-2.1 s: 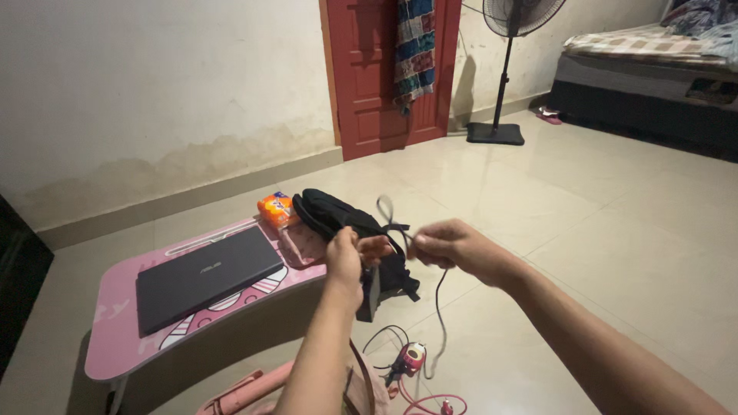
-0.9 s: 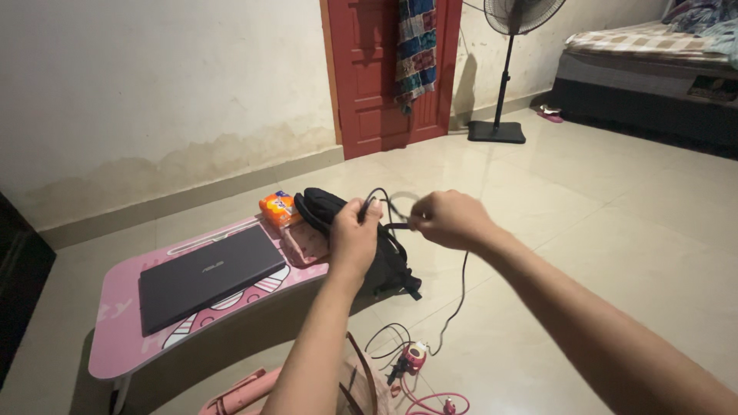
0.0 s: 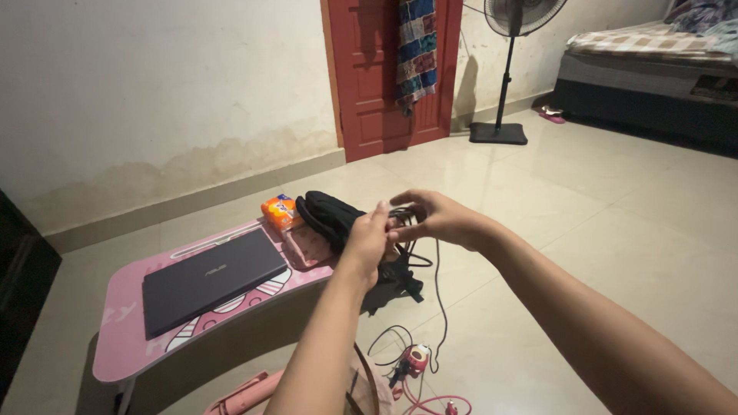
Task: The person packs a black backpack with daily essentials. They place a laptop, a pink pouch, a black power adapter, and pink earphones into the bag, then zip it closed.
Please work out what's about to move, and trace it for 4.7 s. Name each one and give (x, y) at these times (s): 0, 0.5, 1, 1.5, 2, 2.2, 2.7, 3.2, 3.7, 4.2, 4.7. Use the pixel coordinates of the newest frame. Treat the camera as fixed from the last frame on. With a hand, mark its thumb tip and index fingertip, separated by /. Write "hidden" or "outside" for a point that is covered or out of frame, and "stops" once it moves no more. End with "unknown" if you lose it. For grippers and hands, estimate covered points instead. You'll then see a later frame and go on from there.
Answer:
black power adapter with cable: (394, 254) (394, 277) (385, 268) (381, 284) (396, 288) (391, 285) (376, 275) (386, 285) (391, 266) (383, 276) (401, 295)
left hand: (380, 204)/(390, 226) (391, 201)/(416, 213) (369, 187)/(363, 180) (386, 221)/(400, 225) (393, 209)/(414, 217) (391, 196)/(420, 208) (386, 209)/(390, 217) (398, 209)/(407, 231) (365, 184)/(369, 199) (391, 211)/(394, 220) (408, 215)/(413, 233)
right hand: (394, 237)/(390, 207) (408, 222)/(394, 220) (416, 253)/(400, 244) (401, 245)/(390, 239) (418, 211)/(416, 218) (409, 232)/(407, 243) (392, 266)/(402, 265) (402, 214)/(403, 217) (400, 233)/(394, 241) (399, 265)/(396, 258) (414, 209)/(413, 216)

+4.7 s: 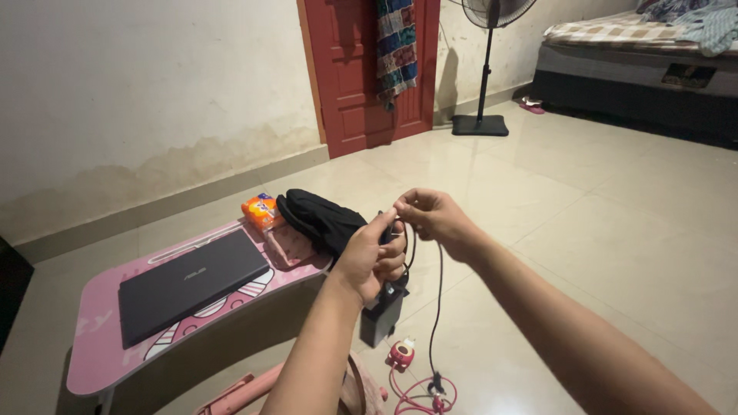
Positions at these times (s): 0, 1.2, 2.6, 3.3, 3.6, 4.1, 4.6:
black power adapter with cable: (386, 290) (363, 292) (336, 275) (338, 262) (331, 247) (348, 233) (355, 244)
left hand: (391, 211)/(397, 229) (373, 218)/(379, 233) (341, 209)/(349, 225) (314, 194)/(327, 206) (290, 181)/(307, 207) (318, 203)/(330, 221) (341, 209)/(342, 243)
right hand: (397, 204)/(396, 211) (381, 258)/(373, 254) (345, 257)/(341, 240) (387, 229)/(384, 232) (373, 268)/(361, 302) (355, 228)/(345, 222) (362, 223)/(356, 217)

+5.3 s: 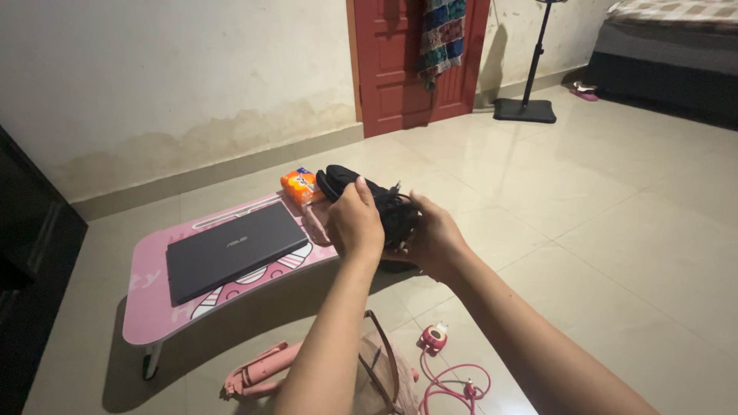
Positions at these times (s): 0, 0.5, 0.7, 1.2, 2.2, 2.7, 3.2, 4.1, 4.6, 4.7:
black power adapter with cable: (395, 219) (403, 227) (396, 230) (386, 224) (374, 262) (407, 271) (418, 266) (418, 246) (435, 225) (442, 218)
pink patterned pouch: (318, 220) (318, 220) (318, 220) (315, 200) (330, 229) (336, 219) (370, 228) (389, 214) (395, 197) (400, 197)
left hand: (360, 180)/(364, 198) (376, 194)/(370, 207) (357, 203)/(361, 210) (345, 226)/(340, 221) (299, 250)/(303, 247) (325, 245)/(332, 231) (348, 255)/(357, 245) (355, 200)/(349, 209) (354, 213)/(362, 229) (359, 214)/(367, 227)
right hand: (414, 193)/(389, 201) (393, 207)/(400, 214) (388, 209)/(397, 213) (389, 205)/(393, 210) (372, 242)/(379, 225) (405, 249)/(394, 230) (410, 244)/(403, 239) (410, 260)/(417, 225) (436, 209)/(433, 204) (451, 199)/(443, 200)

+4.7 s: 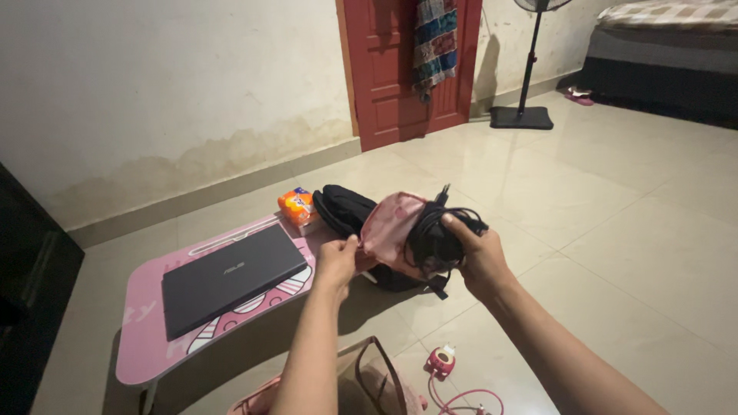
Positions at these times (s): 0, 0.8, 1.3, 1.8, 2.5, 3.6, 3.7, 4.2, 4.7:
black power adapter with cable: (439, 240) (401, 258) (408, 248) (423, 248) (407, 265) (419, 251) (419, 253) hidden hidden
pink patterned pouch: (393, 232) (395, 227) (393, 223) (371, 232) (390, 224) (391, 225) (391, 225) (394, 214) (418, 220)
left hand: (356, 235)/(365, 247) (368, 212)/(367, 223) (360, 230)/(349, 218) (349, 233)/(354, 220) (374, 212)/(375, 210) (424, 222)/(419, 210) (426, 223)/(415, 210) (431, 209)/(426, 198) (378, 193)/(352, 179)
right hand: (447, 220)/(439, 221) (393, 271)/(379, 224) (403, 265)/(405, 223) (422, 229)/(415, 228) (399, 241)/(399, 252) (404, 221)/(396, 228) (404, 224)/(398, 229) (405, 205)/(385, 217) (429, 209)/(423, 196)

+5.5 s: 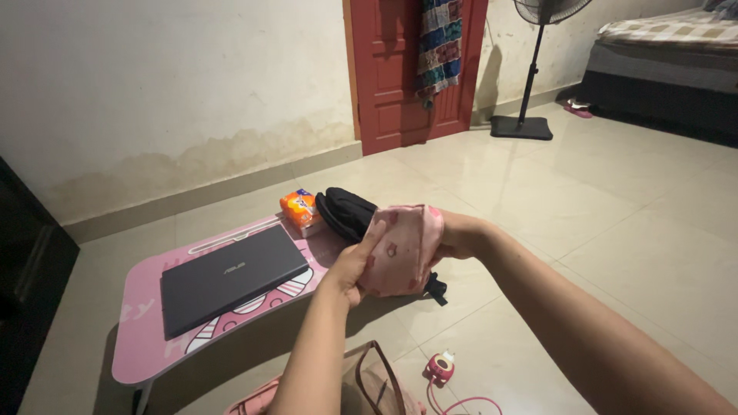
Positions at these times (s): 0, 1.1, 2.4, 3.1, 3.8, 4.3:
pink patterned pouch: (400, 249) (364, 230) (389, 261) (387, 280) (403, 267) (402, 255)
left hand: (381, 222)/(395, 238) (340, 218)/(347, 221) (368, 245)/(379, 248) (363, 249)/(393, 251) (395, 233)/(392, 237) (376, 218)/(379, 223)
right hand: (397, 241)/(379, 233) (401, 249)/(399, 229) (422, 211)/(420, 205) (409, 216)/(401, 218) (417, 222)/(420, 235) (435, 219)/(439, 234)

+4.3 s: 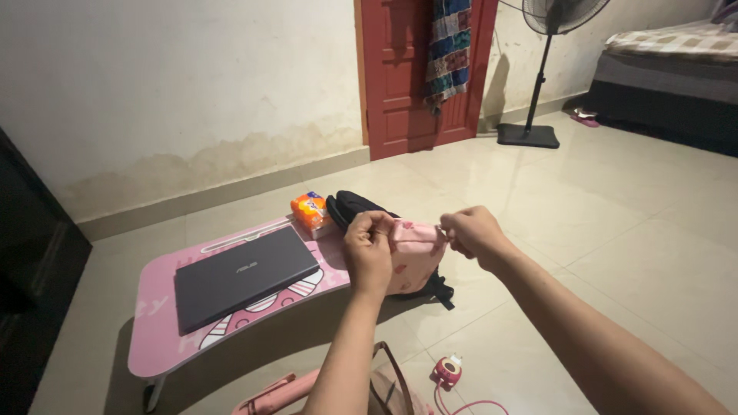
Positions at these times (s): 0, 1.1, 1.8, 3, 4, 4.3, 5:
pink patterned pouch: (412, 256) (352, 236) (352, 244) (352, 250) (348, 255) stops
left hand: (387, 219)/(389, 224) (308, 221)/(311, 219) (324, 236)/(326, 248) (347, 258)/(343, 255) (368, 275)/(352, 276) (404, 295)/(388, 295) (433, 318)/(431, 316)
right hand: (444, 221)/(448, 236) (382, 234)/(377, 230) (374, 242)/(374, 245) (372, 242)/(374, 251) (397, 287)/(397, 287) (429, 334)/(429, 333) (445, 380)/(451, 366)

